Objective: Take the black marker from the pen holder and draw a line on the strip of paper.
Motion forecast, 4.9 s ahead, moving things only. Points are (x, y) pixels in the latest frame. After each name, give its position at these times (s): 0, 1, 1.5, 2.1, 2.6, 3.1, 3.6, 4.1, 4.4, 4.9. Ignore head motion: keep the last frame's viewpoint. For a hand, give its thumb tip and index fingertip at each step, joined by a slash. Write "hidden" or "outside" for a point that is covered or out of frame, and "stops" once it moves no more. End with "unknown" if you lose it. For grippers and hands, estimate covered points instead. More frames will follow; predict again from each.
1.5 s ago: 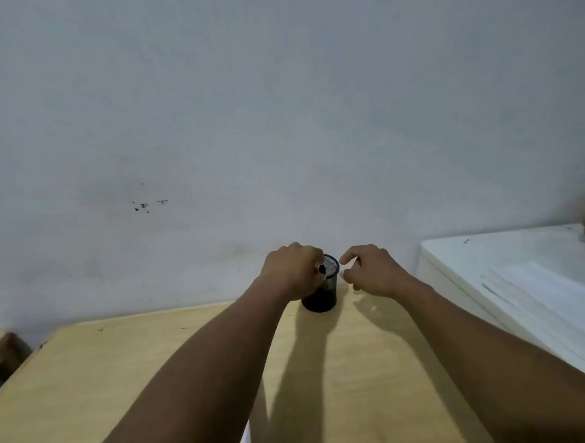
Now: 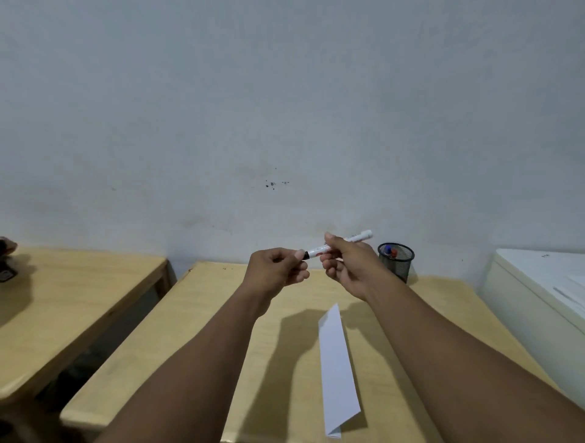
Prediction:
white marker with black tip: (339, 244) (350, 264) (353, 273) (363, 305) (360, 308) (372, 302) (382, 276) (390, 254) (390, 245) (403, 244)
black marker cap: (304, 256) (297, 328) hidden hidden hidden hidden (297, 328) (322, 275) (345, 248) (369, 243)
left hand: (300, 253)/(303, 261) (303, 335)/(302, 326) (339, 361)/(326, 329) (344, 374)/(337, 336) (344, 378)/(337, 338) (344, 376)/(336, 337) (311, 338)/(311, 315) (323, 267)/(320, 273) (343, 241)/(343, 247) (370, 236)/(368, 243)
right hand: (324, 235)/(325, 248) (339, 253)/(335, 270) (344, 261)/(338, 276) (343, 308)/(341, 314) (340, 316)/(341, 318) (350, 308)/(348, 311) (360, 275)/(358, 282) (368, 257)/(364, 263) (369, 242)/(369, 247) (382, 239)/(385, 243)

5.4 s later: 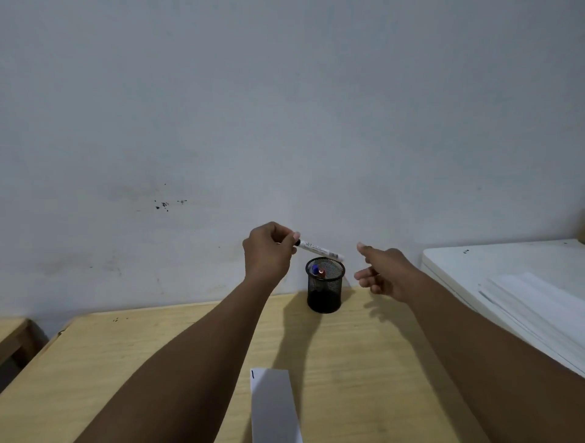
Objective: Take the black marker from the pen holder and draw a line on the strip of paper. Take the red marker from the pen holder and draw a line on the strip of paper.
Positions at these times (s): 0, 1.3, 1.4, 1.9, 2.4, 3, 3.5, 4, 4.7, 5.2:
white marker with black tip: (319, 250) hidden hidden hidden (324, 274) stops
black marker cap: (296, 242) hidden hidden hidden (322, 267) stops
white marker with red tip: (322, 280) (316, 261) (304, 265) (315, 286) (296, 313) (294, 329) (284, 341) (276, 343) (275, 345) (292, 335)
red marker cap: (322, 273) (302, 240) (286, 246) hidden hidden hidden hidden hidden hidden hidden
left hand: (295, 233)/(293, 240) (311, 240)/(302, 244) (298, 244)/(287, 252) (195, 345)/(177, 369) (218, 407)/(211, 394) (259, 433)/(251, 375) outside/(250, 395) outside/(250, 400) outside/(249, 399) outside/(249, 395)
right hand: (356, 246)/(362, 263) (316, 252)/(300, 288) (309, 251)/(282, 284) (309, 275)/(301, 291) (283, 303)/(276, 321) (272, 333)/(273, 337) (267, 343)/(265, 351) (258, 361)/(258, 362) (255, 364)/(256, 365) (269, 345)/(266, 351)

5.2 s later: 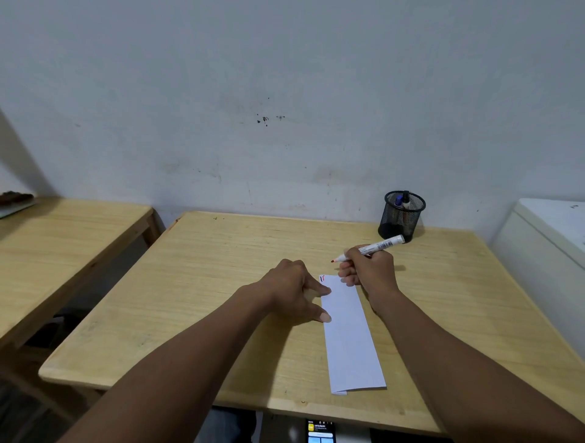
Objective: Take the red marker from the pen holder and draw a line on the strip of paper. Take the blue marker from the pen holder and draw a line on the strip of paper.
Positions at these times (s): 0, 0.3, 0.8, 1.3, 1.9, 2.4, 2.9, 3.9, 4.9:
white marker with red tip: (369, 249) (380, 238) (383, 221) (383, 212) (392, 170) hidden hidden hidden (394, 206)
red marker cap: hidden (300, 285) (318, 243) (342, 219) hidden hidden hidden (388, 193) (388, 193)
white marker with blue tip: (399, 208) (399, 208) (399, 208) (399, 208) (399, 208) hidden hidden (366, 208) (366, 259)
blue marker cap: (399, 201) (399, 201) (399, 201) (399, 201) (399, 201) (399, 201) (367, 207) (290, 222) (303, 281)
left hand: (331, 317)/(327, 288) (303, 291)/(307, 269) (318, 244)/(315, 243) (343, 217)/(342, 220) (373, 159)/(369, 162) (406, 186)/(404, 177) (397, 203)/(403, 194) (285, 219)/(287, 230) (330, 300)/(317, 272)
right hand: (348, 254)/(345, 258) (359, 241)/(354, 248) (366, 222)/(360, 229) (358, 208)/(356, 218) (425, 191)/(426, 203) (425, 191)/(422, 198) (416, 209)/(413, 213) (355, 200)/(358, 212) (346, 266)/(344, 269)

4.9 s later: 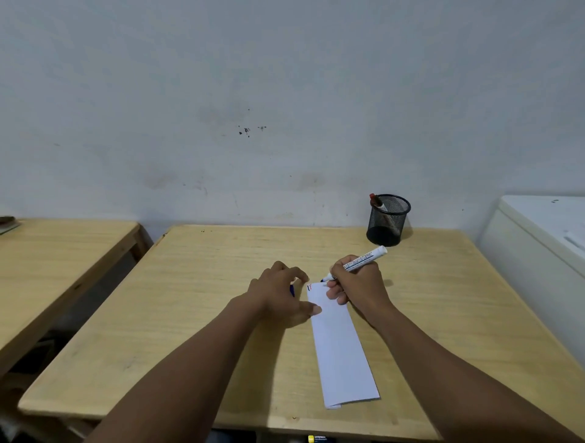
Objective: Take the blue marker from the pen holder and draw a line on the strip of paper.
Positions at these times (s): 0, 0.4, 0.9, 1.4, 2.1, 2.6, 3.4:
white marker with blue tip: (355, 264) (342, 265) (342, 266) (372, 248) (373, 211) (381, 205) (389, 190)
blue marker cap: (292, 290) (292, 290) (293, 290) (305, 259) (325, 208) (342, 205) (372, 175)
left hand: (320, 308)/(307, 279) (321, 310)/(306, 278) (322, 310)/(307, 278) (302, 291)/(294, 278) (323, 196)/(323, 204) (340, 195)/(339, 203) (374, 166)/(371, 172)
right hand: (335, 272)/(333, 276) (322, 274)/(324, 277) (321, 277)/(324, 280) (347, 245)/(347, 253) (357, 207)/(352, 213) (358, 198)/(357, 205) (408, 201)/(414, 200)

